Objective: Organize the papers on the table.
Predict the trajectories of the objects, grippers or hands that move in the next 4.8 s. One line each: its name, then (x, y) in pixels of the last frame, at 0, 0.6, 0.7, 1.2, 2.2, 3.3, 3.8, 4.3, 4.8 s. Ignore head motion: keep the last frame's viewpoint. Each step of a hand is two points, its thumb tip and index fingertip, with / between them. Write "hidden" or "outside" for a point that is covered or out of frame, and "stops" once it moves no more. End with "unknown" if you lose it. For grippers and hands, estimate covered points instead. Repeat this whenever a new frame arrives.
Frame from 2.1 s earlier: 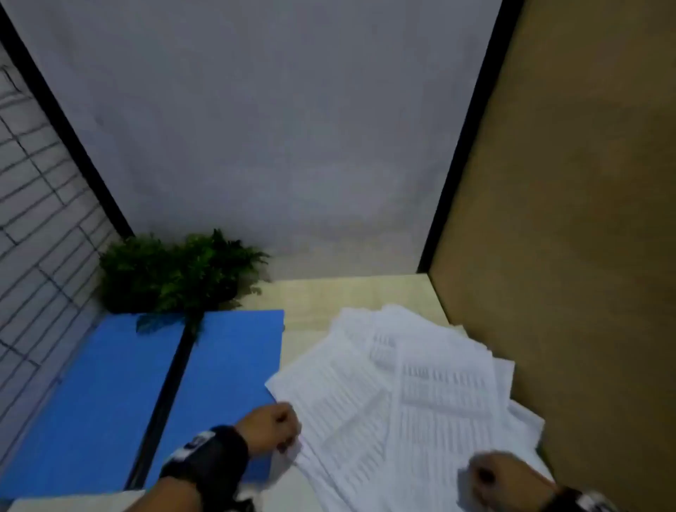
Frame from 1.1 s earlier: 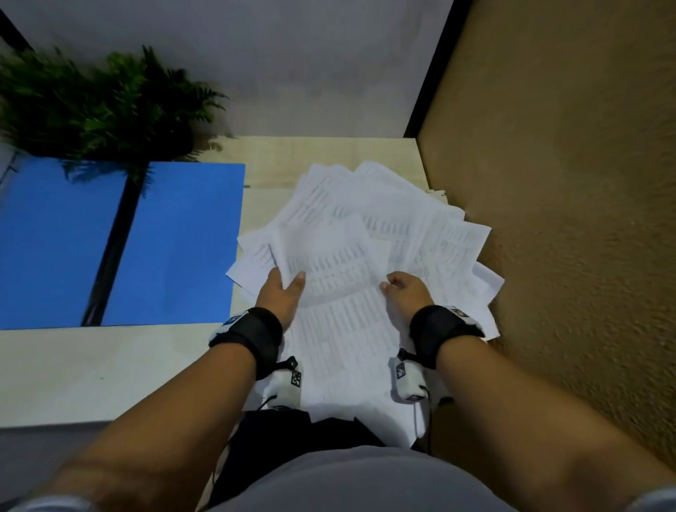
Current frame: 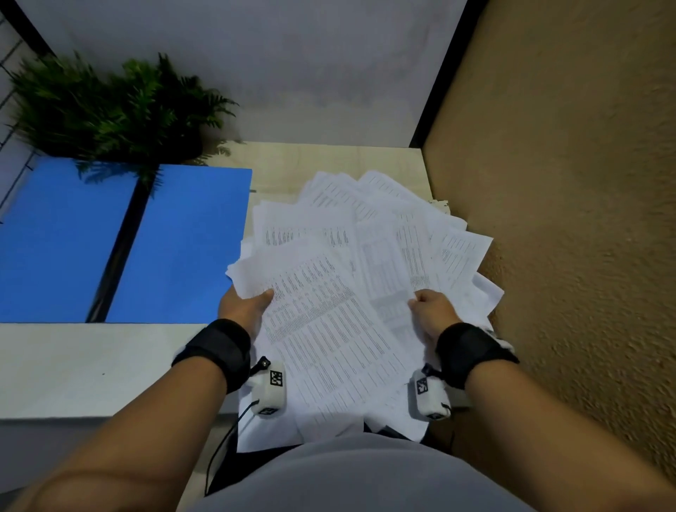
stack of printed white papers: (330, 327) (305, 319) (298, 317) (312, 276) (329, 298) (313, 306) (315, 305) (326, 306) (329, 304)
left hand: (277, 290)/(266, 280) (265, 303)/(257, 303) (253, 305)/(245, 305) (279, 244)/(267, 243) (281, 280)/(274, 262) (255, 278)/(257, 279) (267, 293)/(257, 287) (294, 303)/(274, 283) (283, 267)/(278, 273)
right hand: (410, 303)/(411, 308) (349, 294)/(354, 290) (361, 310)/(380, 283) (437, 286)/(434, 283) (459, 259)/(458, 260) (411, 234)/(404, 231) (393, 278)/(412, 259) (504, 214)/(502, 219) (387, 283)/(388, 283)

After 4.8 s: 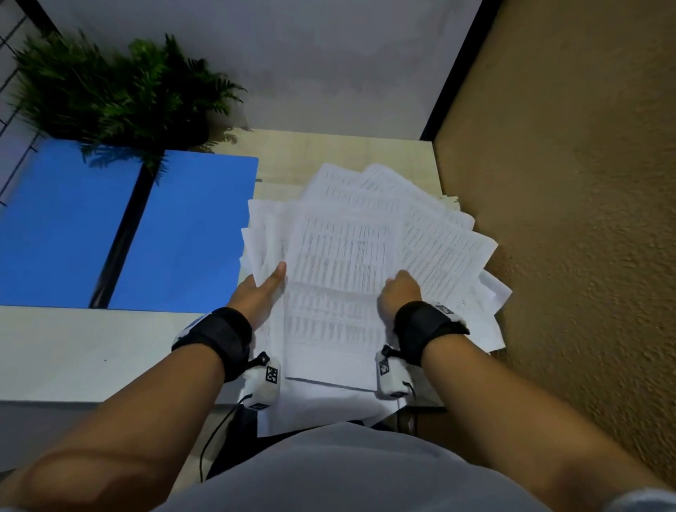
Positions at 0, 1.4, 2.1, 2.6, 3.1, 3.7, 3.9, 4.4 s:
stack of printed white papers: (333, 299) (305, 289) (318, 281) (335, 302) (321, 294) (325, 310) (305, 304) (336, 253)
left hand: (288, 260)/(282, 265) (264, 290)/(261, 278) (282, 275)/(280, 260) (308, 298)/(297, 286) (290, 294)/(266, 283) (292, 308)/(280, 300) (267, 295)/(258, 289) (300, 227)/(297, 227)
right hand: (392, 280)/(393, 280) (394, 268)/(409, 261) (410, 280)/(408, 282) (384, 263)/(390, 273) (411, 287)/(440, 289) (406, 262)/(410, 272) (420, 268)/(423, 270) (414, 296)/(423, 289)

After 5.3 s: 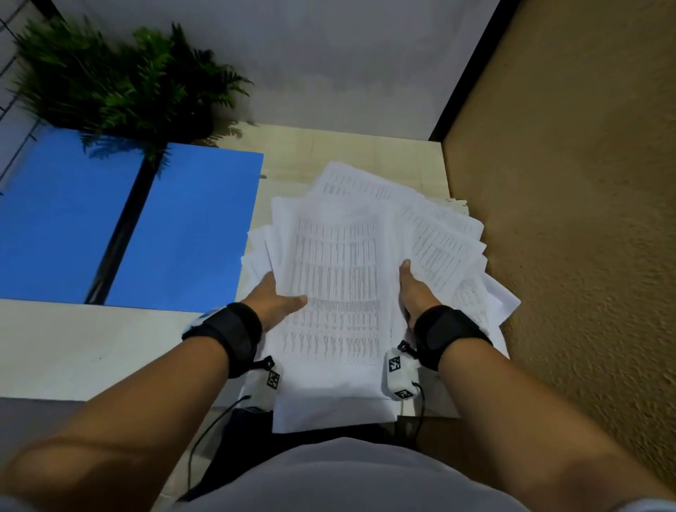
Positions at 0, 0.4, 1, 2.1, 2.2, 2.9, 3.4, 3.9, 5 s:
stack of printed white papers: (335, 306) (322, 297) (328, 300) (326, 305) (326, 302) (307, 295) (307, 297) (317, 318) (335, 304)
left hand: (311, 296)/(287, 278) (281, 301)/(275, 287) (295, 306)/(289, 291) (306, 299)/(285, 290) (292, 305)/(278, 288) (261, 306)/(236, 296) (267, 311)/(250, 298) (285, 292)/(279, 289) (279, 326)/(280, 305)
right hand: (403, 257)/(404, 274) (390, 282)/(417, 275) (430, 291)/(435, 288) (374, 292)/(374, 283) (378, 287)/(378, 269) (418, 276)/(420, 277) (412, 241)/(406, 240) (451, 225)/(452, 235) (444, 290)/(466, 284)

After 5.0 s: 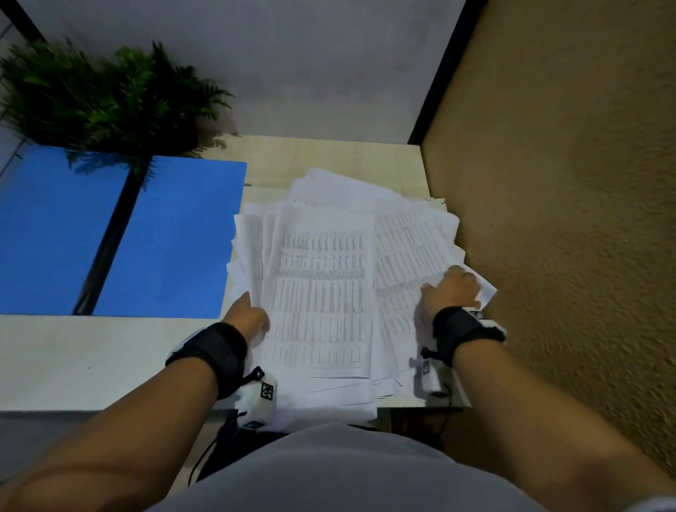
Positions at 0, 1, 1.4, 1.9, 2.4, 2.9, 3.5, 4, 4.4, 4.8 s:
stack of printed white papers: (320, 303) (315, 306) (317, 309) (317, 305) (313, 311) (295, 308) (304, 307) (303, 310) (308, 314) (310, 306)
left hand: (266, 327)/(267, 307) (275, 329)/(269, 304) (285, 289)/(272, 287) (280, 300)/(267, 288) (284, 277)/(271, 279) (250, 306)/(227, 298) (262, 307)/(249, 293) (245, 266)/(252, 283) (269, 303)/(259, 287) (260, 314)/(262, 285)
right hand: (425, 284)/(445, 278) (510, 199)/(510, 196) (385, 304)/(392, 292) (380, 289)/(382, 279) (359, 313)/(366, 316) (375, 286)/(383, 282) (471, 237)/(466, 241) (404, 272)/(409, 275) (397, 304)/(412, 303) (499, 189)/(505, 180)

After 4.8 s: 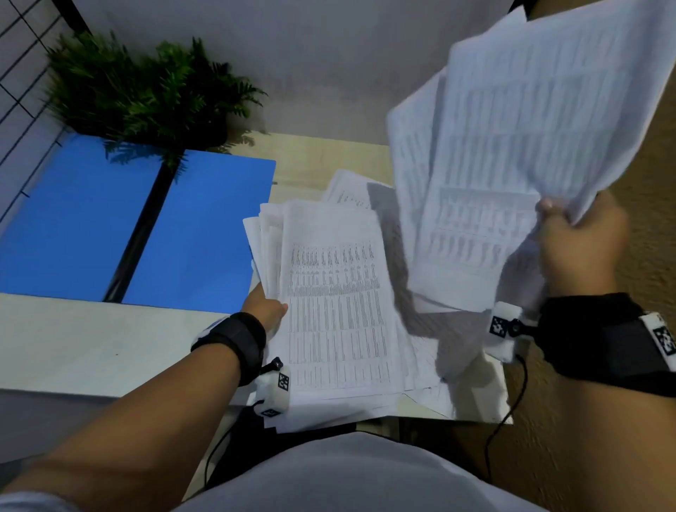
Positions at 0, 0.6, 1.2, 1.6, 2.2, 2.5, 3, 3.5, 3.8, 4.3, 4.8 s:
stack of printed white papers: (333, 308) (343, 306) (332, 309) (333, 310) (333, 310) (336, 309) (335, 311) (339, 312) (335, 315) (328, 293) (305, 281)
left hand: (284, 312)/(286, 283) (304, 274)/(292, 270) (289, 317)/(285, 294) (289, 317)/(290, 289) (314, 293)/(291, 283) (297, 310)/(276, 289) (298, 313)/(277, 291) (302, 313)/(283, 291) (297, 282)/(290, 279) (281, 293)/(264, 284) (262, 289)/(249, 282)
right hand: (547, 203)/(552, 193) (399, 301)/(405, 292) (433, 281)/(458, 269) (514, 215)/(516, 212) (389, 304)/(388, 299) (444, 306)/(476, 312) (460, 286)/(457, 290) (617, 171)/(605, 179) (440, 240)/(439, 242) (416, 273)/(435, 283) (411, 280)/(415, 274)

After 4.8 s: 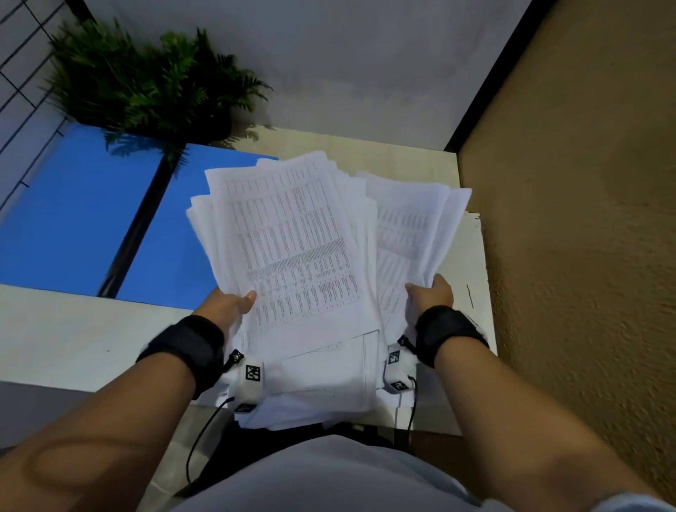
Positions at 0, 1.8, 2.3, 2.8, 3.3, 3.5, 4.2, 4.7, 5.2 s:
stack of printed white papers: (301, 283) hidden (362, 313) (359, 314) (353, 324) (346, 324) (351, 318) (350, 324) (351, 326)

